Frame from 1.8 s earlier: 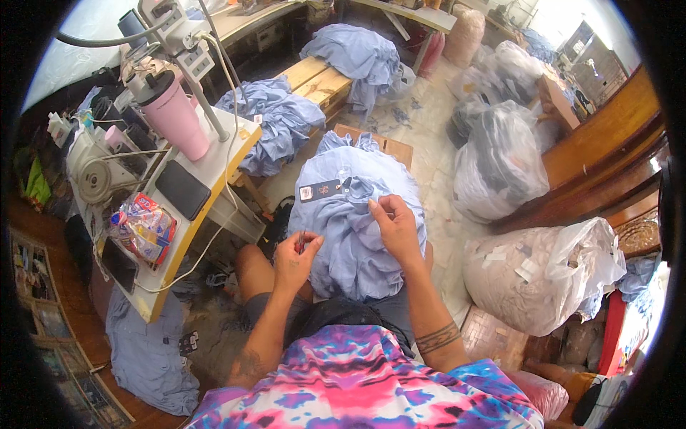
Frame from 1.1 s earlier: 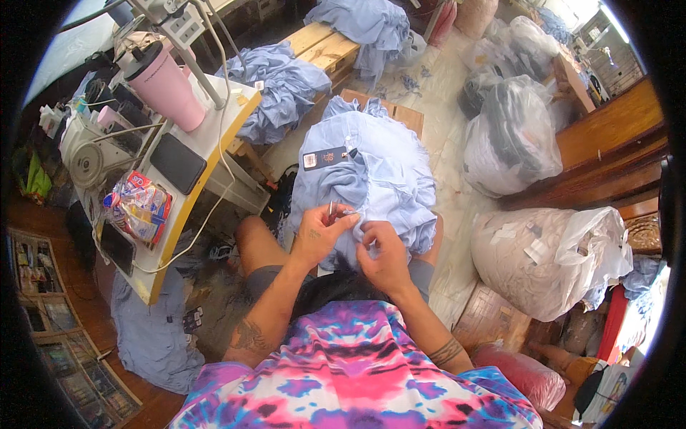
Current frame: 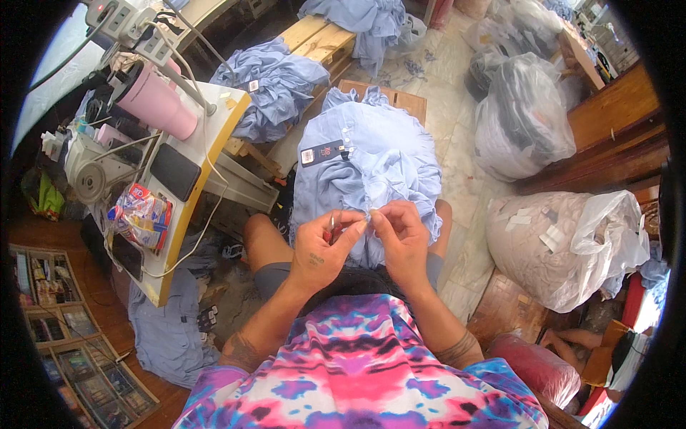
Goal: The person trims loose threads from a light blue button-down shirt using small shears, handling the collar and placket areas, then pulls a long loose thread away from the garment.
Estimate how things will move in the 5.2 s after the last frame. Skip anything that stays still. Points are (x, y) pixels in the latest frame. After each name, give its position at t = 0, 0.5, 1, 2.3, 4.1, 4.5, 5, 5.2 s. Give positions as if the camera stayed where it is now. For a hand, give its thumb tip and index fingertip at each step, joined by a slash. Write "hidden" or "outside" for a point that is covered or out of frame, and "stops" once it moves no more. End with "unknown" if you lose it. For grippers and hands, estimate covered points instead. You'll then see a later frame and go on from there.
light blue button-down shirt with hang tag: (367, 191) (366, 192) (363, 193) (366, 202) (340, 197) stops
small thread shears: (332, 226) (338, 231) (331, 225) (336, 234) (343, 239) stops
left hand: (360, 226)/(361, 222) (360, 231)/(362, 222) (357, 230)/(358, 228) (360, 242)/(364, 236) (342, 248)/(361, 235) (345, 250)/(359, 240) (341, 248)/(355, 247) (338, 250)/(352, 249)
right hand: (375, 217)/(377, 209) (373, 228)/(372, 220) (374, 229)/(369, 229) (373, 239)/(376, 245) (369, 210)/(353, 214) (368, 216)/(356, 228) (361, 218)/(351, 233) (357, 221)/(347, 235)

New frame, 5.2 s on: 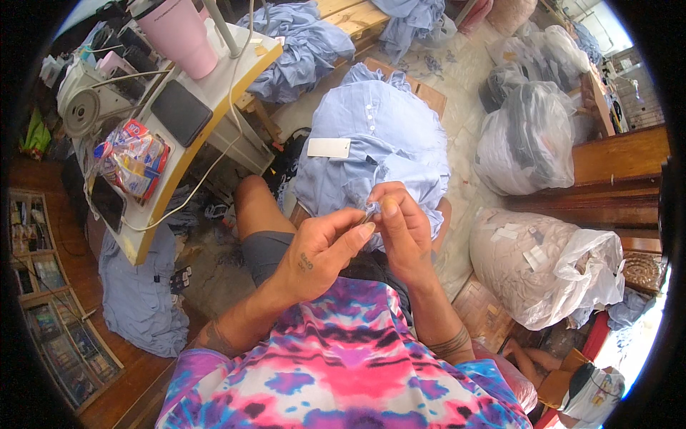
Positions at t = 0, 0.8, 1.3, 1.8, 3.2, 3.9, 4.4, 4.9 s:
light blue button-down shirt with hang tag: (373, 174) (375, 177) (364, 170) (362, 168) (366, 172) (376, 180) (377, 190) (379, 187)
small thread shears: (366, 218) (342, 197) (341, 204) (343, 203) (338, 197) (350, 202) (316, 190) (328, 185)
long thin light blue fabric strand: hidden hidden hidden hidden hidden hidden (372, 208) (384, 215)
left hand: (365, 229)/(374, 230) (365, 210)/(364, 219) (333, 211)/(353, 218) (340, 211)/(355, 215) (358, 204)/(360, 208) (371, 212)/(367, 228) (341, 200)/(341, 214) (347, 190)/(351, 208)
right hand: (390, 202)/(374, 214) (388, 215)/(383, 225) (372, 189)/(359, 199) (364, 187)/(351, 199) (381, 197)/(370, 212) (382, 223)/(384, 225) (416, 215)/(407, 233) (413, 212)/(404, 227)

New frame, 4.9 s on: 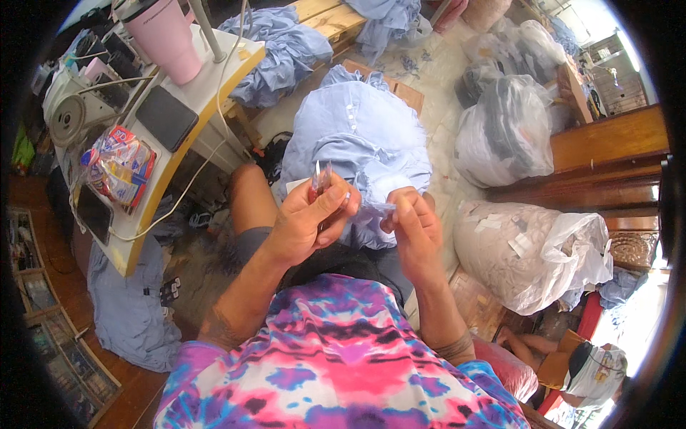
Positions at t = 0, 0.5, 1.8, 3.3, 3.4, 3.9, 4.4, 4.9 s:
light blue button-down shirt with hang tag: (367, 180) (358, 175) (374, 186) (375, 181) (376, 180) (380, 177) (368, 175) (360, 173)
small thread shears: (317, 180) (321, 185) (344, 214) (347, 219) (350, 226) (328, 209) (354, 218) (354, 212)
long thin light blue fabric strand: (373, 207) (360, 209) (379, 219) (388, 227) (390, 227) (376, 216) (372, 210) (368, 211)
left hand: (336, 183)/(341, 202) (338, 188)/(338, 200) (364, 224)/(358, 220) (376, 227)/(371, 223) (376, 231)/(367, 226) (358, 219)/(355, 215) (343, 216)/(363, 226) (347, 214)/(364, 224)
right hand: (400, 202)/(393, 217) (393, 195)/(380, 207) (415, 210)/(409, 222) (430, 214)/(424, 227) (431, 212)/(425, 225) (413, 206)/(409, 223) (391, 201)/(383, 217) (387, 203)/(381, 221)

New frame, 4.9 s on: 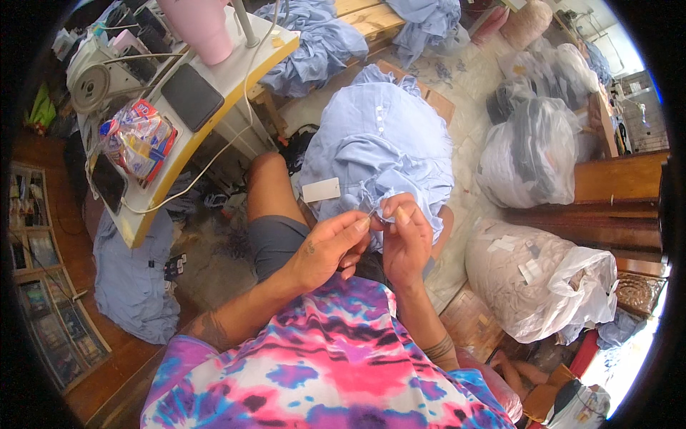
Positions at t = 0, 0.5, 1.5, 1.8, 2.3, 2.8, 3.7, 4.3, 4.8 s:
light blue button-down shirt with hang tag: (381, 179) (384, 180) (391, 182) (391, 181) (390, 182) (390, 183) (392, 199) (393, 196) (386, 194)
small thread shears: (370, 218) (334, 203) (346, 197) (359, 204) (357, 207) (358, 201) (332, 197) (223, 189) (245, 206)
long thin light blue fabric strand: (384, 219) (394, 222) (408, 227) (408, 225) (402, 218) (402, 219) (392, 226) (385, 210) (371, 205)
left hand: (362, 218)/(378, 231) (354, 203)/(364, 199) (374, 213)/(378, 195) (385, 224)/(386, 208) (383, 227)/(379, 218) (385, 216)/(388, 209) (349, 203)/(342, 216) (234, 179)/(234, 197) (266, 206)/(261, 222)
right hand: (404, 214)/(395, 230) (419, 212)/(411, 227) (438, 210)/(429, 225) (448, 214)/(439, 228) (444, 209)/(436, 222) (441, 211)/(431, 225) (453, 215)/(443, 232) (530, 163)/(524, 173) (457, 144)/(476, 168)

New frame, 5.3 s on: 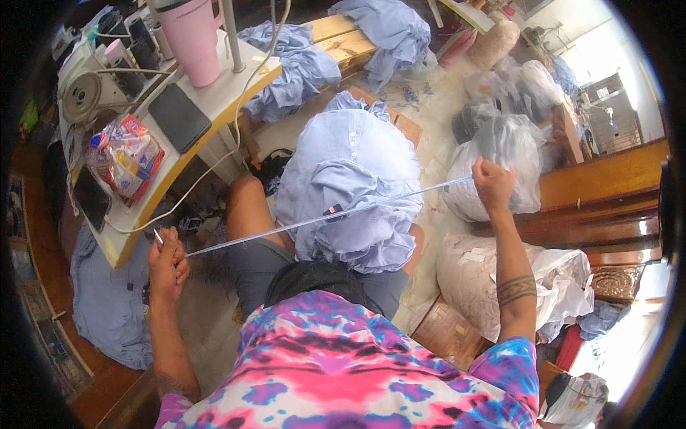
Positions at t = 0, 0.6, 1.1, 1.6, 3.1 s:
small thread shears: (159, 238) hidden hidden hidden (188, 223)
long thin light blue fabric strand: (330, 217) (342, 238) (304, 246) (347, 241) (257, 252)
left hand: (168, 230)/(168, 243) (191, 259)/(191, 267) (248, 246)/(250, 236) (314, 257)/(307, 256) (209, 217)/(209, 236)
right hand: (479, 160)/(483, 175) (512, 168)/(514, 175) (406, 216)/(408, 192) (400, 233)/(399, 224) (528, 161)/(521, 175)

